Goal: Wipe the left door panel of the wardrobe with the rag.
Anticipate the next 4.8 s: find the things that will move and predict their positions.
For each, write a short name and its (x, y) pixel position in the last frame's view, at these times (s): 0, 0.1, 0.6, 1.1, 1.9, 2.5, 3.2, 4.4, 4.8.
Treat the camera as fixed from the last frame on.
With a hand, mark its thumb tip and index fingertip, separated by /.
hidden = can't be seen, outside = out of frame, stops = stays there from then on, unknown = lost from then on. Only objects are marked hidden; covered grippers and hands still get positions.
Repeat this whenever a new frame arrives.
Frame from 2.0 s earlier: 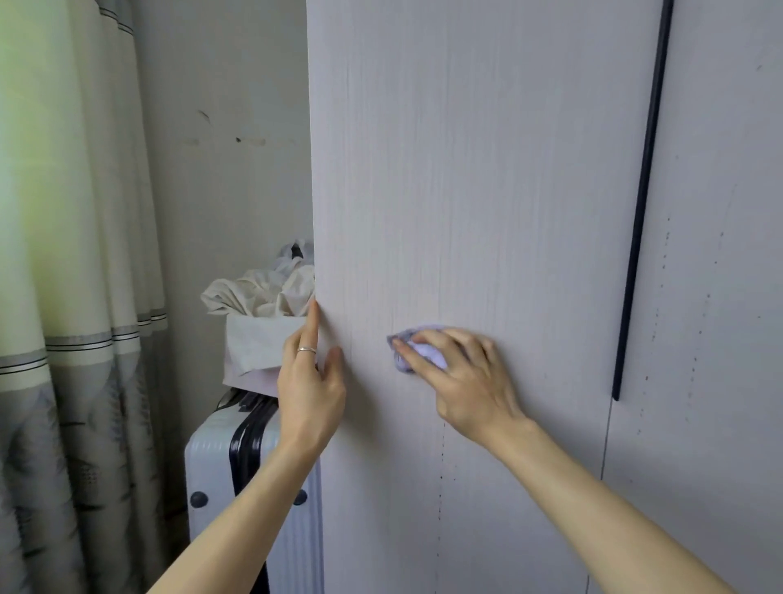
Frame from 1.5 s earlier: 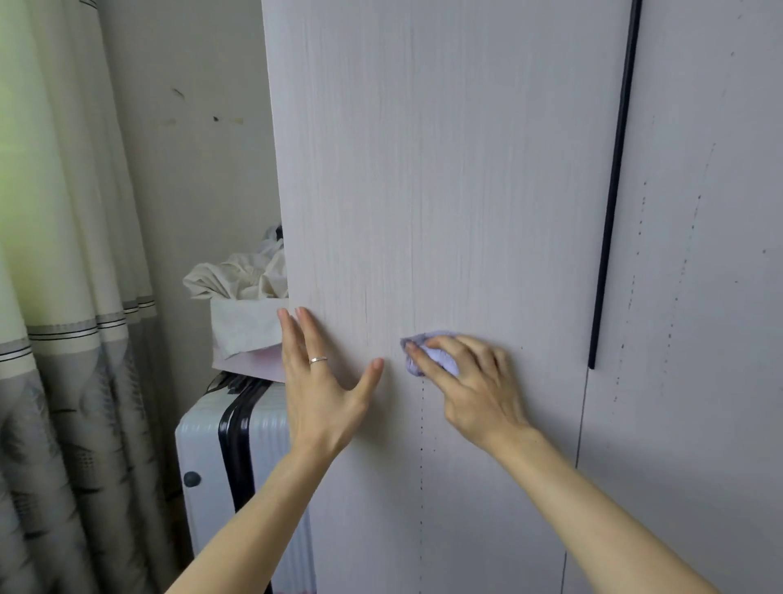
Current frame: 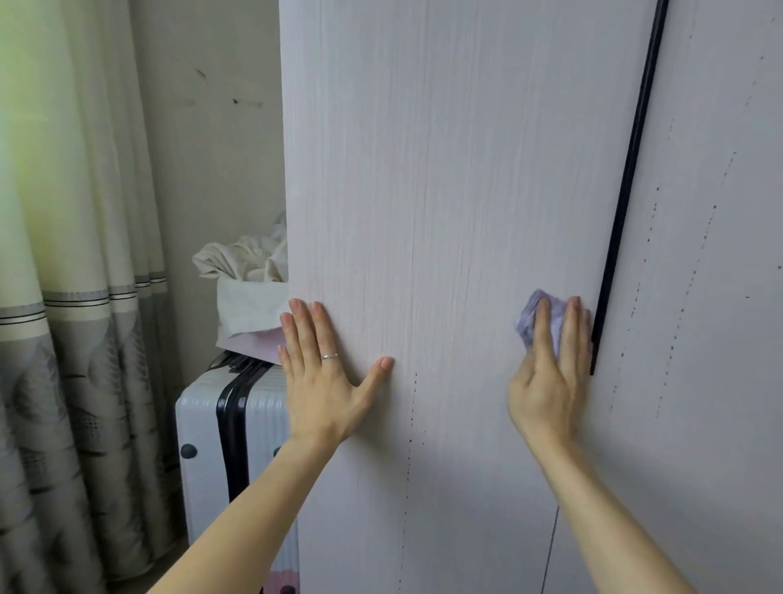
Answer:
small lavender rag: (542, 321) (538, 319) (469, 306) (408, 286) (337, 325) (351, 280) (451, 368) (341, 332) (342, 343)
left hand: (387, 355)/(307, 304) (387, 355)/(307, 304) (389, 356)/(309, 303) (336, 393)/(285, 332) (308, 413)/(287, 348) (293, 416)/(284, 353) (383, 431)/(349, 362) (320, 408)/(283, 337) (321, 411)/(282, 337)
right hand: (546, 354)/(544, 306) (541, 346)/(550, 305) (479, 340)/(472, 289) (425, 323)/(408, 269) (358, 342)/(311, 309) (371, 308)/(333, 263) (454, 398)/(457, 352) (358, 346)/(321, 318) (354, 357)/(319, 329)

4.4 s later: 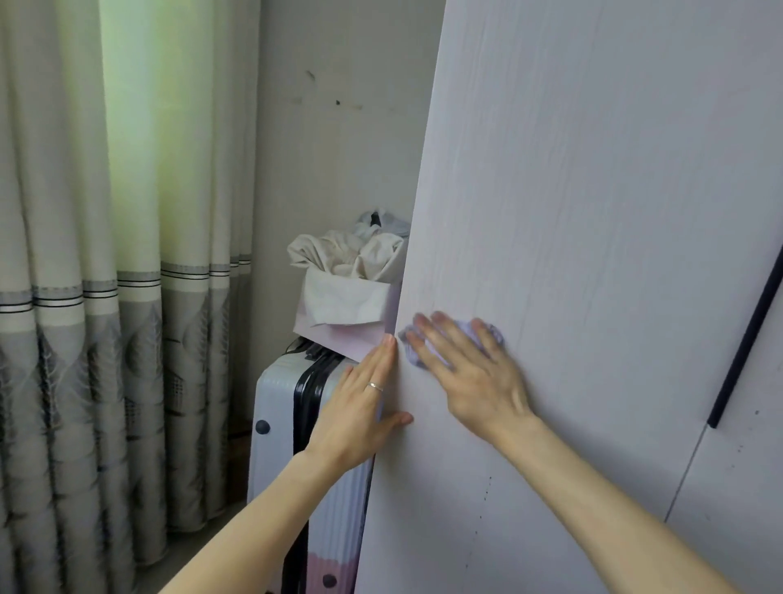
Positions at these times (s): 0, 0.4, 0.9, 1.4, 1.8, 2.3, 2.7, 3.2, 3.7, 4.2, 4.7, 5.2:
small lavender rag: (445, 340) (445, 352) (433, 297) (430, 283) (555, 340) (559, 426) (504, 526) (470, 550) (486, 570) outside outside outside
left hand: (410, 411)/(388, 337) (411, 414)/(387, 337) (411, 410)/(386, 334) (408, 414)/(386, 335) (398, 420)/(399, 348) (435, 482)/(430, 420) (448, 472)/(435, 423) (420, 540)/(423, 485) (423, 555)/(416, 498) (424, 553)/(416, 497) (427, 555)/(417, 503) (384, 591)/(357, 543)
right hand: (462, 357)/(425, 323) (458, 367)/(421, 334) (439, 320)/(414, 279) (423, 300)/(411, 262) (556, 378)/(560, 323) (569, 457)/(564, 406) (517, 545)/(493, 499) (469, 568)/(445, 529) outside/(472, 551) outside/(509, 584) outside/(462, 590) outside

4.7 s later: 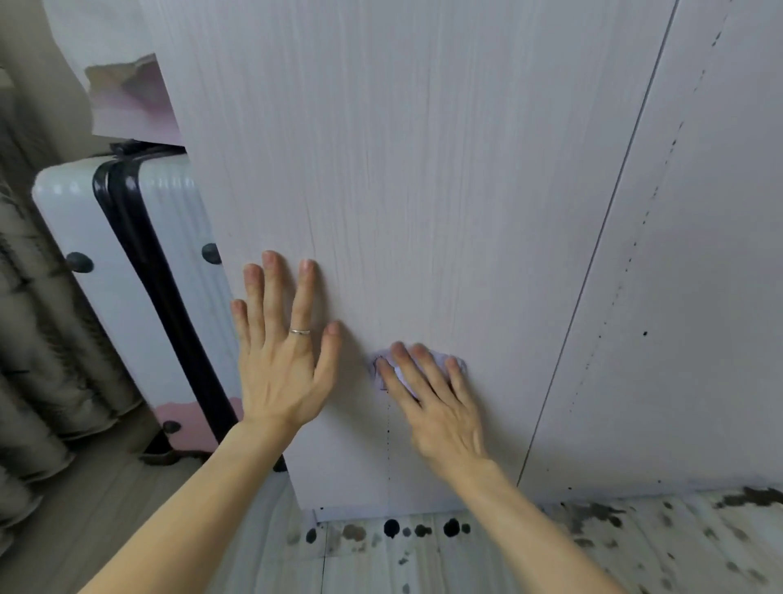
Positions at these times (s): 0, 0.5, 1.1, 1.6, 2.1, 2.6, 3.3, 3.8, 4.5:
small lavender rag: (412, 370) (389, 405) (336, 383) (406, 424) (376, 451) (485, 433) (454, 420) (477, 415) (530, 355)
left hand: (332, 324)/(299, 263) (297, 389)/(234, 341) (249, 441)/(269, 382) (283, 445)/(252, 372) (314, 445)/(273, 377) (326, 437)/(276, 376) (321, 451)/(279, 378) stops
right hand: (425, 399)/(388, 353) (410, 431)/(361, 397) (359, 400)/(307, 371) (434, 431)/(390, 405) (368, 458)/(364, 461) (487, 443)/(480, 425) (455, 429)/(431, 421) (478, 416)/(473, 412) (545, 372)/(526, 349)

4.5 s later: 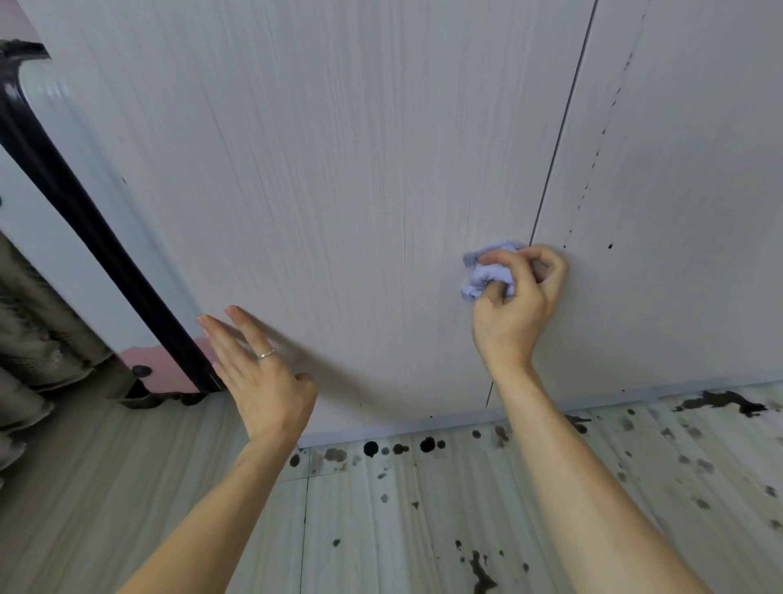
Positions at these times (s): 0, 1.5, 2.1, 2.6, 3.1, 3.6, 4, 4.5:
small lavender rag: (492, 271) (381, 396) (333, 412) (468, 407) (404, 425) (285, 441) (278, 443) (425, 344)
left hand: (288, 378)/(222, 310) (265, 415)/(217, 352) (246, 444)/(239, 369) (265, 450)/(241, 372) (242, 446)/(252, 375) (227, 436)/(252, 382) (227, 430)/(254, 379) (275, 426)/(230, 361)
right hand: (506, 288)/(488, 264) (382, 401)/(391, 388) (336, 420)/(330, 408) (466, 421)/(469, 400) (405, 433)/(407, 421) (286, 446)/(279, 430) (291, 449)/(284, 429) (431, 354)/(417, 339)

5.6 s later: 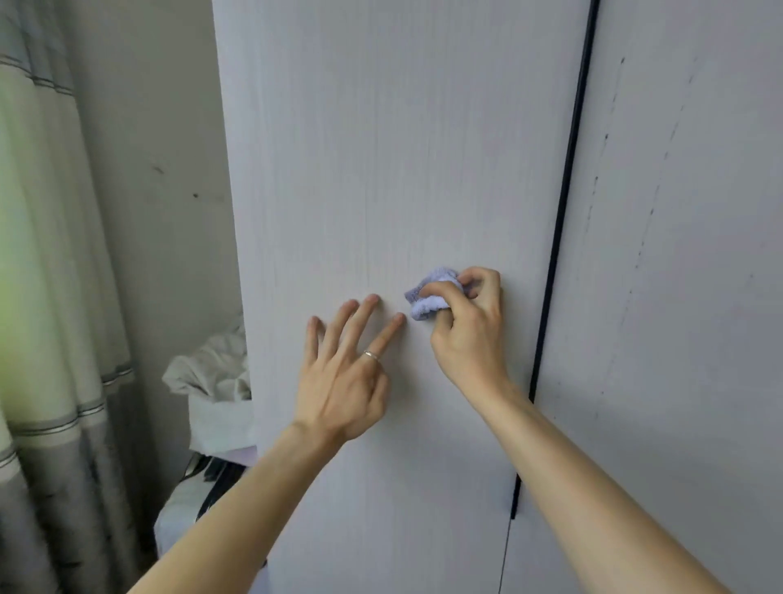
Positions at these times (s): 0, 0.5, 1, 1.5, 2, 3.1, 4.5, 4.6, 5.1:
small lavender rag: (434, 293) outside outside outside outside outside outside outside outside
left hand: (371, 366)/(390, 317) outside outside outside outside outside outside outside outside
right hand: (454, 308)/(419, 304) outside outside outside outside outside outside outside outside

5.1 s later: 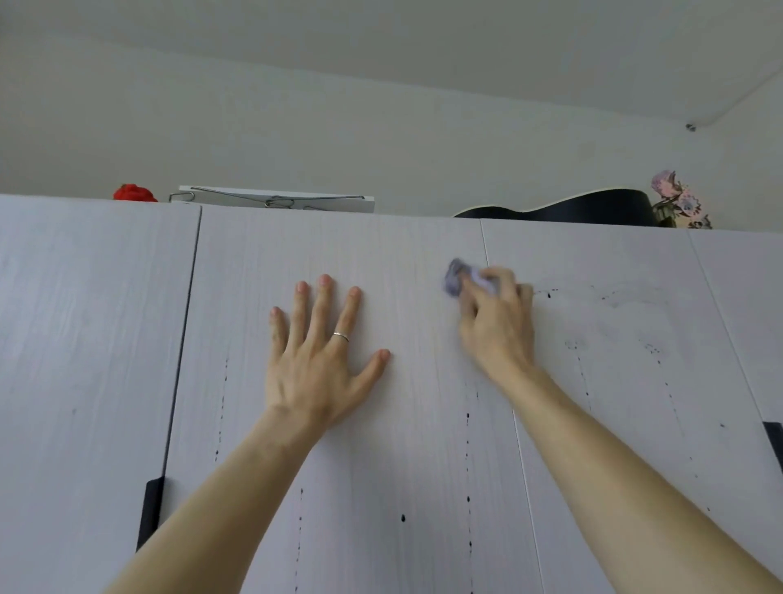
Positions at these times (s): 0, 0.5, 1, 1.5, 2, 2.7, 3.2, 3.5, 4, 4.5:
small lavender rag: (467, 279) (461, 358) (416, 355) (363, 319) (323, 318) (202, 455) (178, 341) outside (137, 353) (210, 541)
left hand: (382, 348)/(349, 284) (370, 355)/(344, 298) (168, 502)/(150, 437) (161, 513)/(143, 446) (166, 513)/(145, 450) (72, 557)/(72, 482) outside outside outside (131, 576)/(138, 503)
right hand: (466, 291)/(457, 276) (459, 377)/(455, 344) (417, 384)/(416, 345) (369, 350)/(361, 306) (329, 350)/(317, 312) (227, 473)/(188, 440) (185, 360)/(165, 330) (14, 494)/outside (159, 373)/(117, 346) (237, 517)/(202, 513)

